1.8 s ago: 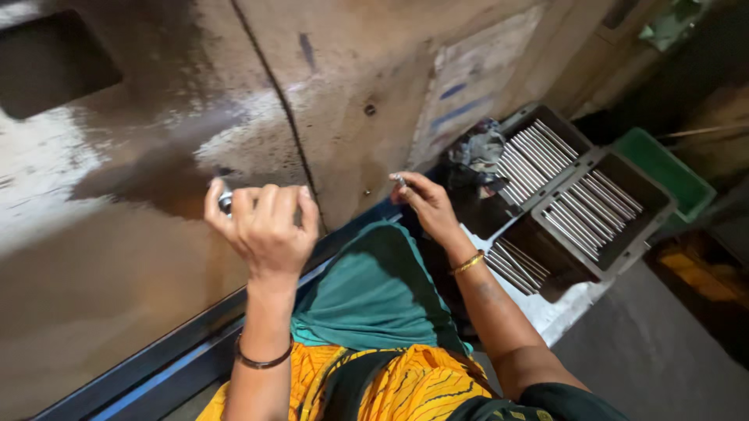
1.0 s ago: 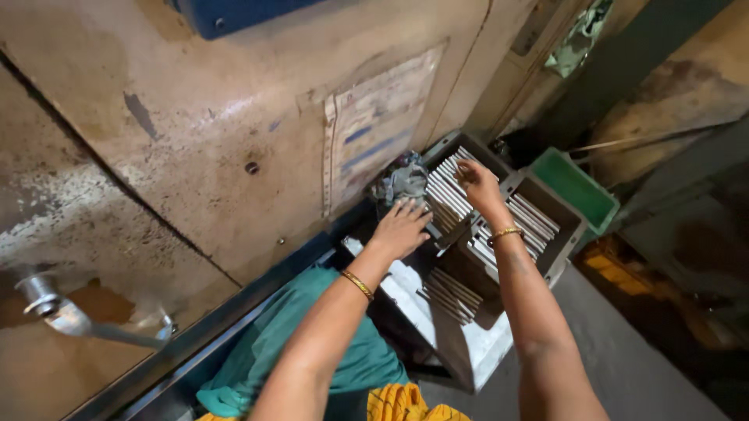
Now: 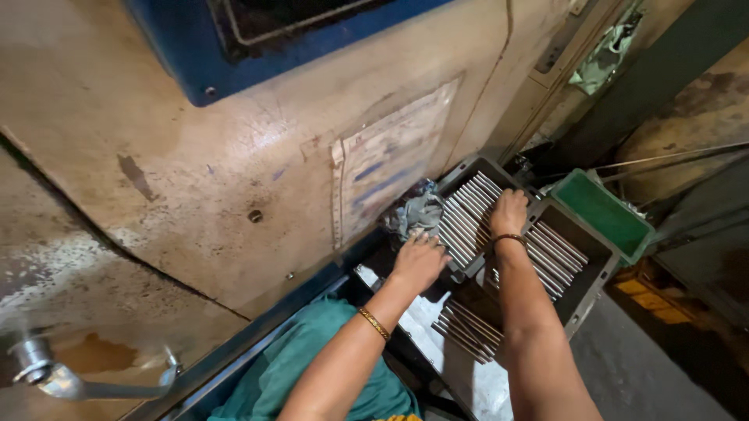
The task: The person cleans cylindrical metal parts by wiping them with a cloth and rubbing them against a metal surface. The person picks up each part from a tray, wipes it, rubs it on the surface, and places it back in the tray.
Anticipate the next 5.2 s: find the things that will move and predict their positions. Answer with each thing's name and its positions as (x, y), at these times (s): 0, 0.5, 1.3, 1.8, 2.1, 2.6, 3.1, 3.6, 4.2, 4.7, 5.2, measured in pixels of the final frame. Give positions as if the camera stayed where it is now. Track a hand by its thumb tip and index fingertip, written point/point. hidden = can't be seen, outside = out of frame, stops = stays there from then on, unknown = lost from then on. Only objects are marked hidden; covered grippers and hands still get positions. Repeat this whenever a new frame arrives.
dark patterned cloth: (417, 213) (417, 213) (398, 221) (399, 238) (396, 264) (283, 353) (262, 372) (290, 352) (301, 344) (304, 339) (311, 336)
left hand: (448, 259)/(440, 250) (443, 261)/(443, 249) (428, 264)/(428, 253) (379, 290)/(384, 282) (369, 296)/(369, 283) (298, 295)/(331, 278) (283, 305)/(299, 282) (304, 282)/(316, 276) (319, 282)/(329, 289) (315, 279)/(326, 288) (316, 277)/(327, 283)
right hand: (505, 203)/(505, 196) (461, 194)/(473, 175) (405, 198)/(430, 186) (416, 198)/(423, 197) (429, 209)/(432, 187) (260, 328)/(261, 294) (236, 361)/(229, 333) (272, 336)/(261, 311) (284, 330)/(290, 295) (282, 331)/(289, 302) (323, 298)/(320, 304)

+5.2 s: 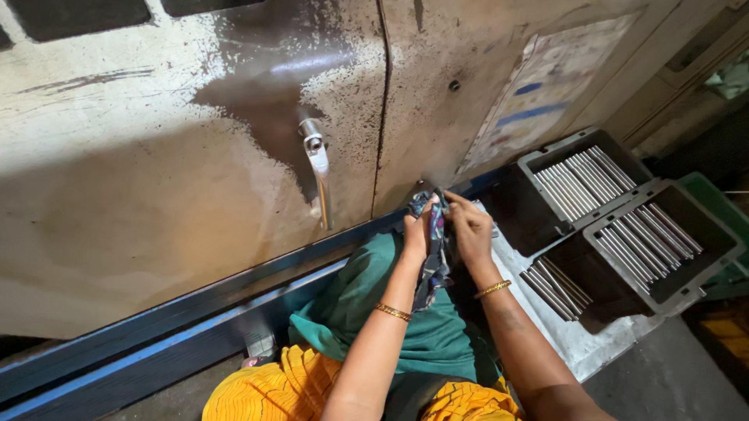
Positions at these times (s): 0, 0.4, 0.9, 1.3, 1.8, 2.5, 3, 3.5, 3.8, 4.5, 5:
dark patterned cloth: (433, 240) (439, 230) (485, 191) (573, 135) (543, 143) (545, 149) (544, 163) stops
grey steel rod: hidden hidden hidden hidden hidden hidden hidden hidden (524, 230) (451, 186) (409, 131)
left hand: (432, 199)/(437, 209) (430, 194)/(433, 193) (440, 200)/(435, 193) (455, 207)/(459, 199) (469, 215)/(472, 209) (479, 243)/(480, 235) (494, 284)/(517, 258) (494, 278)/(504, 254) (499, 258)/(503, 227) (449, 252)/(454, 232) (368, 200)/(377, 187)
right hand: (454, 207)/(445, 214) (457, 200)/(456, 177) (490, 195)/(491, 175) (560, 134)/(570, 125) (511, 161)/(522, 160) (524, 161)/(540, 155) (526, 259)/(527, 255) (535, 268)/(527, 246) (528, 220)/(535, 190) (459, 172)/(458, 137) (415, 133)/(412, 80)

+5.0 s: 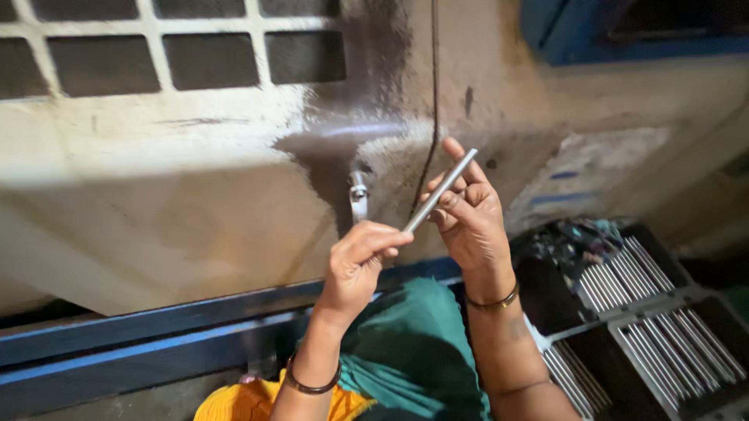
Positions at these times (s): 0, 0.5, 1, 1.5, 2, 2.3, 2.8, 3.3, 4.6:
grey steel rod: (440, 192) (423, 181) (407, 179) (396, 174) (398, 180) (401, 183) stops
left hand: (394, 245)/(404, 236) (349, 173)/(355, 155) (377, 169)/(374, 124) (381, 174)/(379, 131) (380, 178)/(381, 133) (380, 179)/(382, 134) (383, 179)/(384, 134) (383, 179)/(384, 135) (377, 179)/(384, 145)
right hand: (445, 193)/(450, 147) (450, 183)/(398, 172) (398, 168)/(399, 144) (383, 164)/(386, 142) (385, 167)/(387, 144) stops

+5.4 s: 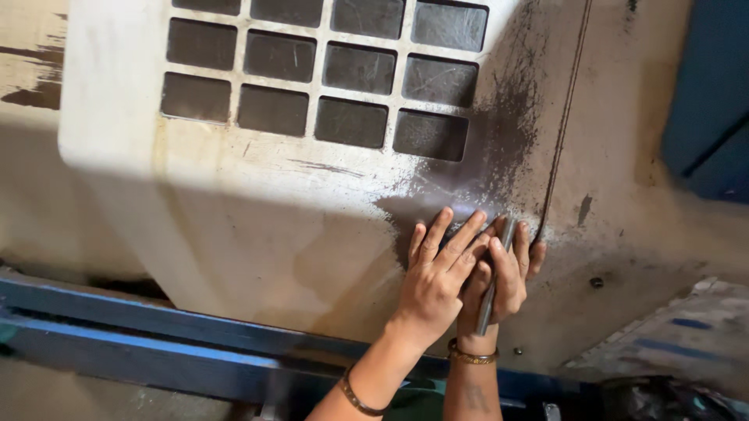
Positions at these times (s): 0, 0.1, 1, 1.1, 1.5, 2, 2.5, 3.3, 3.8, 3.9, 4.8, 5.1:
grey steel rod: (495, 276) (493, 280) (484, 293) (486, 295) (481, 298) (487, 297) (488, 295) (488, 300) stops
left hand: (474, 263)/(488, 234) (475, 265)/(487, 236) (473, 280)/(482, 247) (474, 283)/(484, 251) (476, 287)/(486, 256) (473, 286)/(489, 261) (475, 289)/(489, 266) (473, 291)/(490, 271) (477, 295)/(490, 272) stops
right hand: (489, 263)/(495, 241) (485, 268)/(494, 246) (474, 277)/(488, 257) (475, 282)/(490, 260) (473, 287)/(487, 264) (481, 282)/(491, 259) (483, 285)/(498, 265) (483, 291)/(495, 267) (483, 291)/(495, 268) (484, 291)/(496, 266) (484, 290)/(493, 267) (481, 289)/(490, 267)

